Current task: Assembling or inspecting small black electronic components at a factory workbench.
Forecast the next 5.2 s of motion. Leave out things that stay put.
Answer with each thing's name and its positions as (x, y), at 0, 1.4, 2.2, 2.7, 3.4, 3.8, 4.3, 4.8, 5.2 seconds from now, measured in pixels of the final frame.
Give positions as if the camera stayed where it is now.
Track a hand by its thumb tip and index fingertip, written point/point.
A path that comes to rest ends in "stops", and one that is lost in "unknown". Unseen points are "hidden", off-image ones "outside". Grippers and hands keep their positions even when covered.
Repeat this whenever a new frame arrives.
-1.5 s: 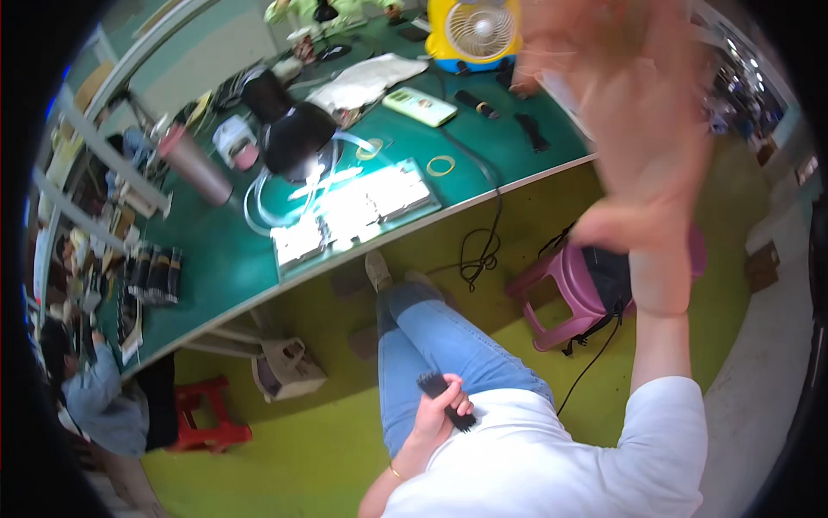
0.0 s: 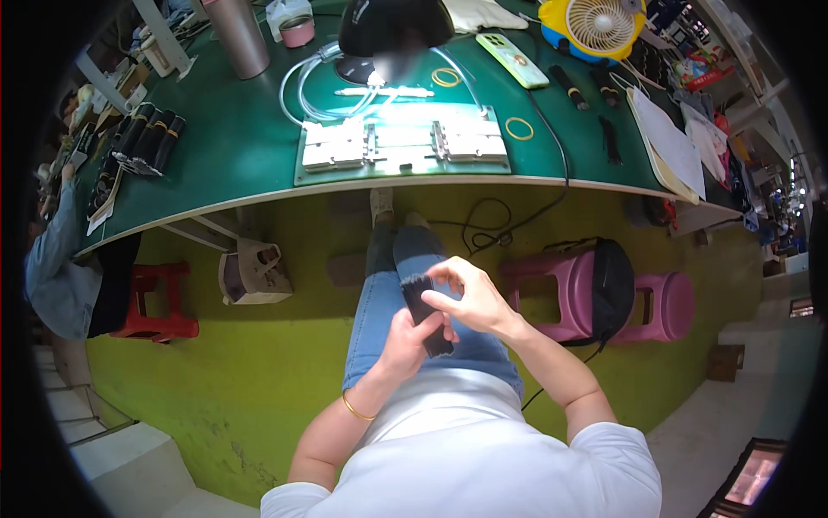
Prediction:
loose bunch of thin black wires: (427, 315) (392, 218) stops
left hand: (444, 315)/(448, 314) (418, 211)/(420, 207) (413, 212)/(417, 205) (414, 211)/(418, 203) stops
right hand: (431, 283)/(436, 279) (412, 178)/(403, 192) (406, 185)/(400, 194) (412, 176)/(402, 187) (408, 175)/(405, 193) (409, 178)/(402, 191) (415, 172)/(409, 189) stops

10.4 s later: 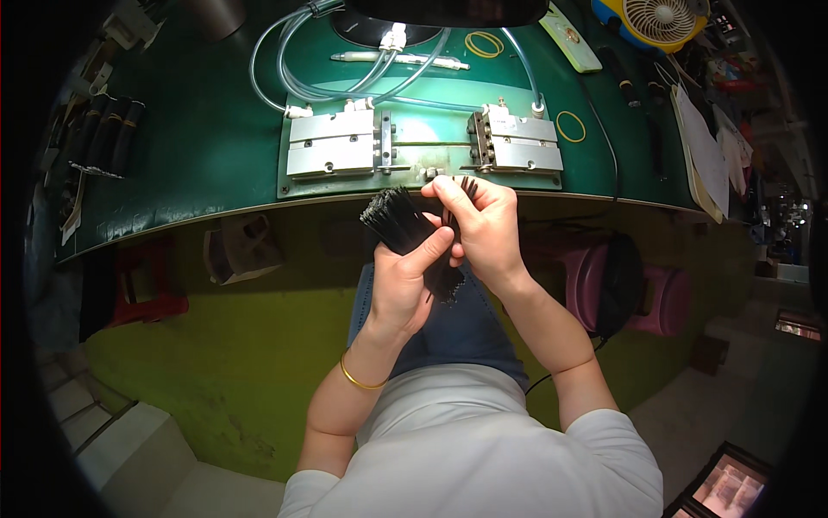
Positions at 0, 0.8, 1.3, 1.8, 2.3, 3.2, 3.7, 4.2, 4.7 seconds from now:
loose bunch of thin black wires: (414, 240) (412, 246) (412, 241) (391, 235) (427, 243) (414, 242) (409, 250) (409, 245) (408, 241)
right hand: (443, 179)/(427, 197) (443, 186)/(428, 206) (441, 180)/(428, 203) (428, 173)/(417, 200) (459, 192)/(454, 216) (439, 207)/(430, 210) (425, 209)/(415, 211) (437, 195)/(424, 205) (437, 188)/(423, 202)

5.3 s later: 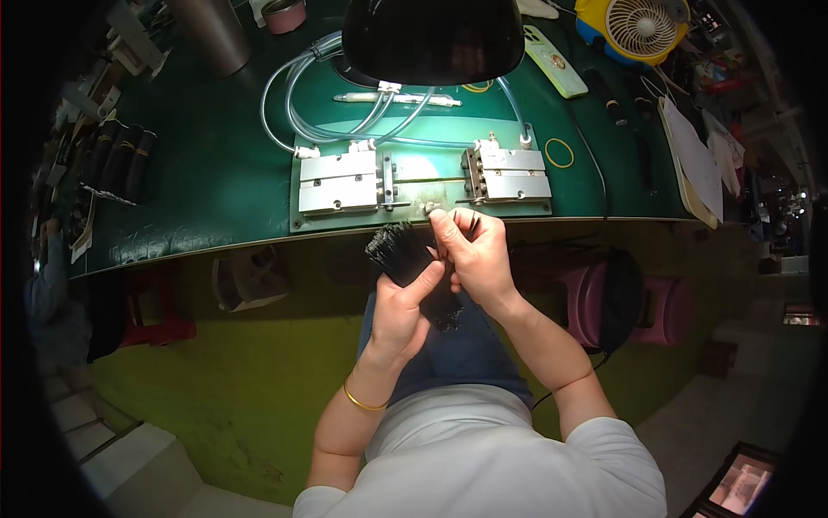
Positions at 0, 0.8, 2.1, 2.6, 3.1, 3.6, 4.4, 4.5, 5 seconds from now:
loose bunch of thin black wires: (414, 271) (409, 269) (401, 329) (398, 332) (390, 334) hidden hidden hidden (391, 335)
phone in light green case: (554, 62) (554, 62) (554, 62) (554, 62) (546, 47) (529, 49) (535, 60) stops
rubber-banded black wire bundle: (642, 98) (642, 98) (642, 98) (642, 98) (642, 98) (642, 98) (633, 93) (635, 95) (611, 87)
left hand: (439, 263)/(441, 254) (437, 263)/(436, 250) (409, 318)/(413, 316) (406, 321)/(409, 318) (396, 322)/(397, 319) unknown
right hand: (436, 216)/(427, 237) (430, 215)/(422, 235) (627, 104)/(636, 103) (608, 95)/(613, 98) (533, 79)/(550, 50) (525, 63)/(551, 45) (623, 97)/(635, 96) (631, 104)/(643, 103) (609, 95)/(622, 87)

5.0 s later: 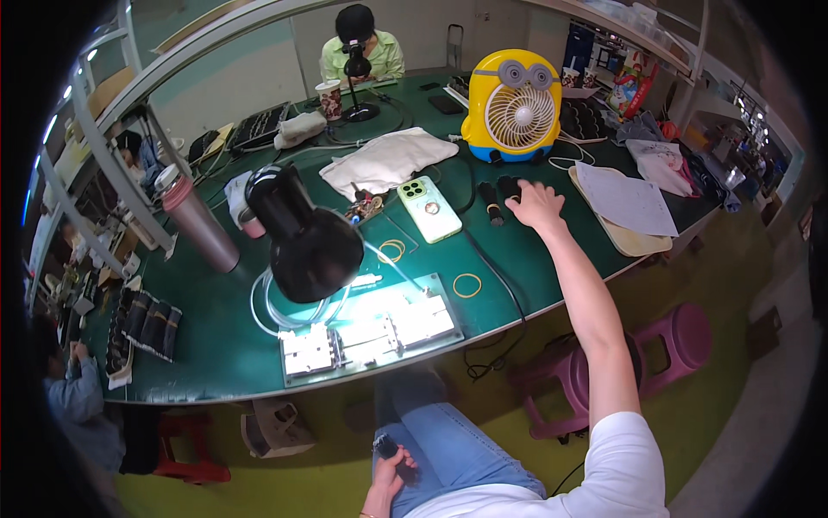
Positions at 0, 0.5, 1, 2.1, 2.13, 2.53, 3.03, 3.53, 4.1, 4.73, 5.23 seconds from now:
loose bunch of thin black wires: (396, 458) (436, 476) (446, 487) (377, 406) (377, 406) (373, 399) stops
left hand: (400, 450)/(400, 448) (452, 472)/(454, 471) (460, 490)/(464, 485) (397, 402)/(398, 395) (396, 399)/(397, 393) (387, 389)/(391, 389) stops
right hand: (509, 203)/(519, 187) (415, 466)/(408, 474) (418, 454)/(407, 448) (383, 378)/(382, 388) (381, 376)/(381, 385) (378, 361)/(375, 373) (379, 359)/(375, 373) (372, 364)/(372, 379) (379, 358)/(377, 372) stops

